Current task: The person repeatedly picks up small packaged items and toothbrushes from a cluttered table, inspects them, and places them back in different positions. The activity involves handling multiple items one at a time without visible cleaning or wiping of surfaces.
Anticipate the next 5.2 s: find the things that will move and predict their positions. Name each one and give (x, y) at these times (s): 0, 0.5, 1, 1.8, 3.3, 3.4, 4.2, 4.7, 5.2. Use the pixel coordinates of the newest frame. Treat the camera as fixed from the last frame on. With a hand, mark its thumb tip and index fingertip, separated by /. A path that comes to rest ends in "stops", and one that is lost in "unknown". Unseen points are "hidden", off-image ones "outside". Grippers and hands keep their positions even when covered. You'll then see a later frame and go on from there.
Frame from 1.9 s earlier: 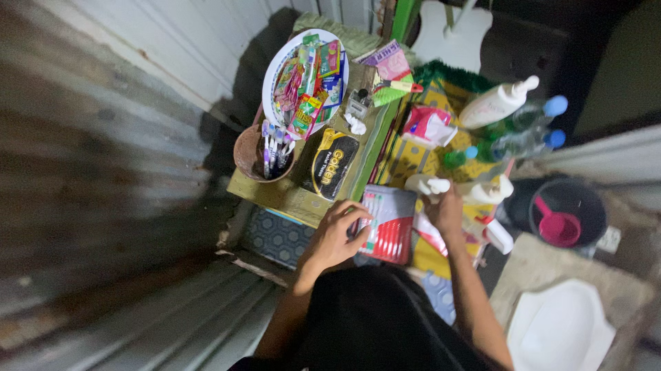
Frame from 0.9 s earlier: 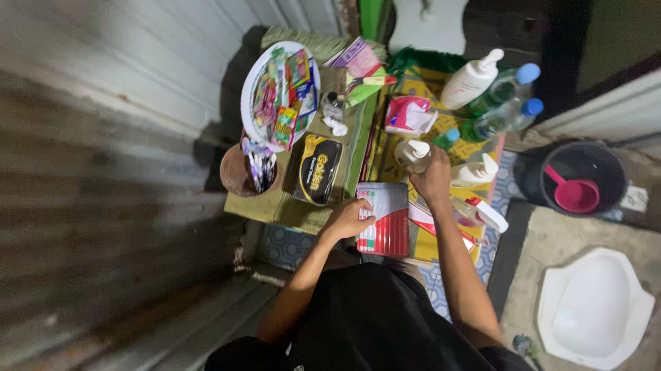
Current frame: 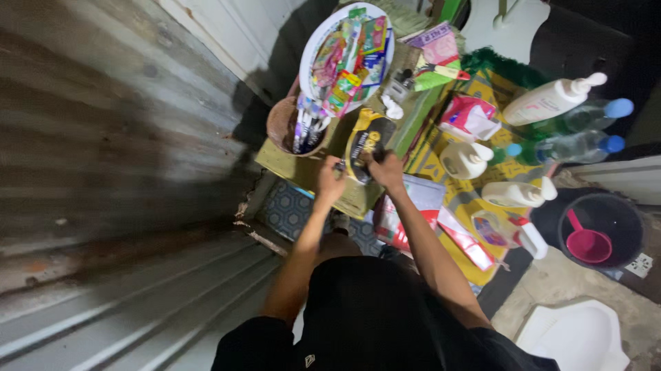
black Golden tissue pack: (369, 143) (347, 130) (343, 127) (356, 137) stops
red and grey toothbrush multipack: (413, 211) (413, 211) (395, 208) (415, 206) (417, 212) (424, 211) stops
white toothbrush with blue grip: hidden hidden hidden hidden hidden hidden (304, 124) (327, 122) (375, 160)
left hand: (346, 170)/(340, 161) (329, 166)/(314, 134) (337, 182)/(341, 149) (396, 217)/(391, 208) (374, 221)/(378, 209) (356, 218)/(360, 207) (252, 133)/(252, 130) (265, 132)/(262, 130) (336, 162)/(336, 158)
right hand: (363, 153)/(379, 158) (351, 144)/(361, 140) (392, 224)/(426, 226) (431, 233)/(439, 231) (436, 215)/(465, 208) (419, 218)/(444, 207) (298, 117)/(309, 118) (320, 112)/(326, 111) (388, 145)/(390, 142)

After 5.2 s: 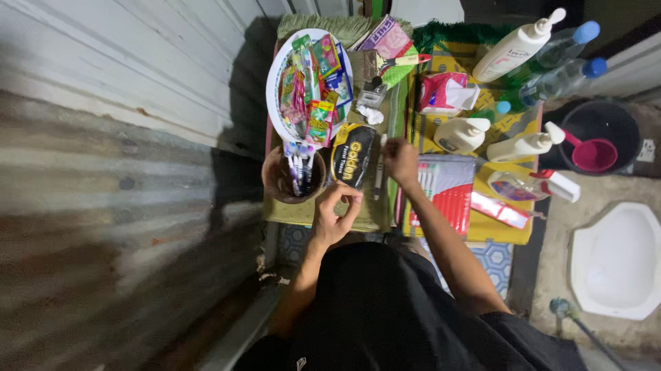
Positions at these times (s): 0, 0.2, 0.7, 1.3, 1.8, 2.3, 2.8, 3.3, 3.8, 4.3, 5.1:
white toothbrush with purple grip: hidden hidden hidden hidden (305, 165) (377, 139) (391, 177) (393, 172) stops
left hand: (360, 198)/(359, 195) (387, 194)/(386, 191) (381, 195)/(382, 194) (270, 195)/(263, 184) (262, 199)/(261, 190) (279, 199)/(274, 190) (360, 207)/(359, 204) (378, 212)/(377, 210) (409, 207)/(410, 198) (535, 209)/(534, 203) (633, 208)/(633, 201)
right hand: (388, 150)/(389, 146) (392, 151)/(394, 147) (398, 153)/(400, 150) (305, 175)/(315, 161) (297, 163)/(300, 151) (373, 143)/(382, 131) (398, 155)/(400, 153) (394, 155)/(398, 154) (425, 185)/(424, 182) (566, 210)/(566, 209) outside

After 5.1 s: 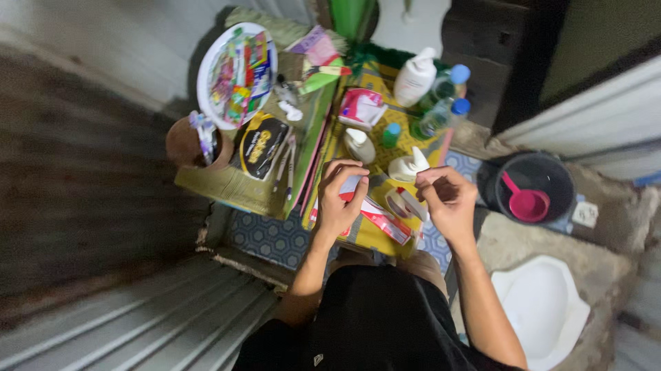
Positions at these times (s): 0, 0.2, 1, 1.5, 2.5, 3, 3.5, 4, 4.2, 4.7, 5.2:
dark blue toothbrush: hidden hidden hidden (182, 114) (273, 142) (261, 144) (224, 164) (216, 169) (232, 166) stops
left hand: (364, 180)/(363, 173) (344, 182)/(341, 175) (188, 158)/(178, 151) (180, 152)/(172, 146) (267, 161)/(276, 168) (237, 177)/(232, 173) (206, 182)/(203, 175) (191, 193)/(195, 185) (162, 163)/(165, 156) (178, 138)/(167, 134) (166, 130)/(154, 126)
right hand: (422, 181)/(421, 179) (392, 180)/(388, 175) (214, 127)/(219, 120) (177, 104)/(185, 95) (265, 135)/(269, 144) (251, 135)/(260, 136) (224, 170)/(228, 168) (219, 181)/(221, 181) (205, 154)/(204, 154) (178, 97)/(181, 89) (175, 102)/(175, 87)

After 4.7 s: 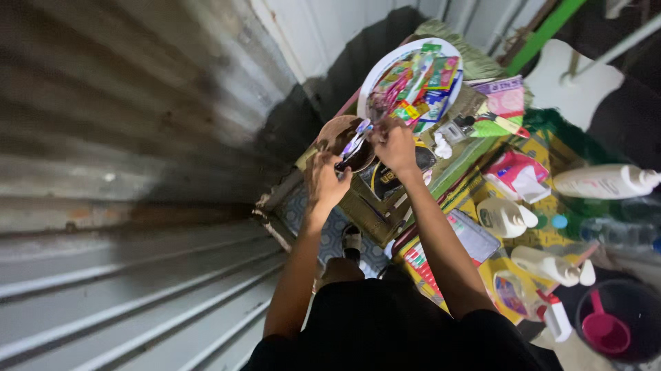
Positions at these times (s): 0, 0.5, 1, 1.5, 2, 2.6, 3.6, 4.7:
white and blue toothbrush: hidden hidden hidden (337, 134) (350, 129) (335, 196) (332, 185) (340, 194)
toothbrush with light blue head cap: hidden hidden hidden hidden hidden (358, 154) (358, 154) (355, 141)
left hand: (347, 169)/(339, 159) (344, 158)/(337, 150) (324, 154)/(320, 147) (323, 151)/(321, 146) (358, 152)/(357, 151) (313, 196)/(317, 195) (313, 187)/(316, 176) (360, 161)/(358, 143)
right hand: (373, 134)/(379, 127) (364, 134)/(374, 122) (339, 135)/(354, 125) (342, 134)/(355, 129) (379, 131)/(449, 107) (377, 197)/(377, 193) (341, 179)/(346, 177) (402, 196)/(405, 195)

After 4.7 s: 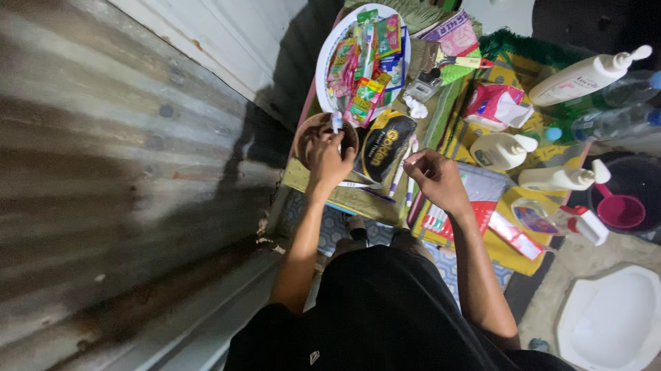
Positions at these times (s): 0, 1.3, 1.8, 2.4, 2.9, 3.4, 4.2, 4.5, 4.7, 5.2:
toothbrush with light blue head cap: (337, 128) (319, 177) stops
purple and white capped toothbrush: (324, 131) (324, 131) (324, 131) (331, 126) (250, 184) (254, 264) (240, 293) (232, 279) (226, 271) (253, 249)
left hand: (351, 148)/(342, 131) (358, 199)/(357, 191) (313, 182)/(309, 179) (313, 127)/(316, 129) (251, 186)/(246, 184) (264, 264)/(261, 257) (220, 283)/(220, 272) (221, 258)/(222, 245) (220, 253)/(221, 233) (254, 214)/(252, 213)
right hand: (407, 168)/(410, 165) (392, 168)/(402, 167) (385, 161)/(397, 167) (339, 168)/(344, 168) (268, 200)/(270, 195) (278, 270)/(277, 266) (280, 280)/(282, 274) (270, 267)/(273, 259) (269, 256)/(271, 248) (297, 232)/(299, 231)

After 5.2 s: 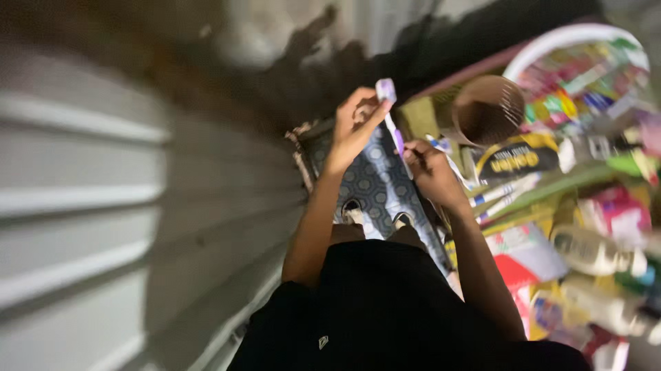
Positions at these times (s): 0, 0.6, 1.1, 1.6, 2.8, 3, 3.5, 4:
purple and white capped toothbrush: (395, 130) (514, 226) (501, 212) (491, 207) stops
green and yellow detergent sachet: (549, 109) (549, 109) (549, 109) (549, 109) (514, 125) (515, 120) (513, 111) (513, 111)
left hand: (387, 104)/(383, 103) (502, 210)/(511, 207) (512, 189)/(522, 186) (471, 103)/(474, 98) (480, 100)/(494, 78) (488, 103)/(498, 86) (524, 125)/(541, 117) (538, 224)/(551, 224)
right hand: (403, 153)/(402, 153) (504, 235)/(503, 237) (499, 221)/(498, 222) (507, 219)/(514, 222) (536, 126)/(532, 139) (537, 123)/(533, 135) (533, 192)/(532, 196) (512, 272)/(513, 277)

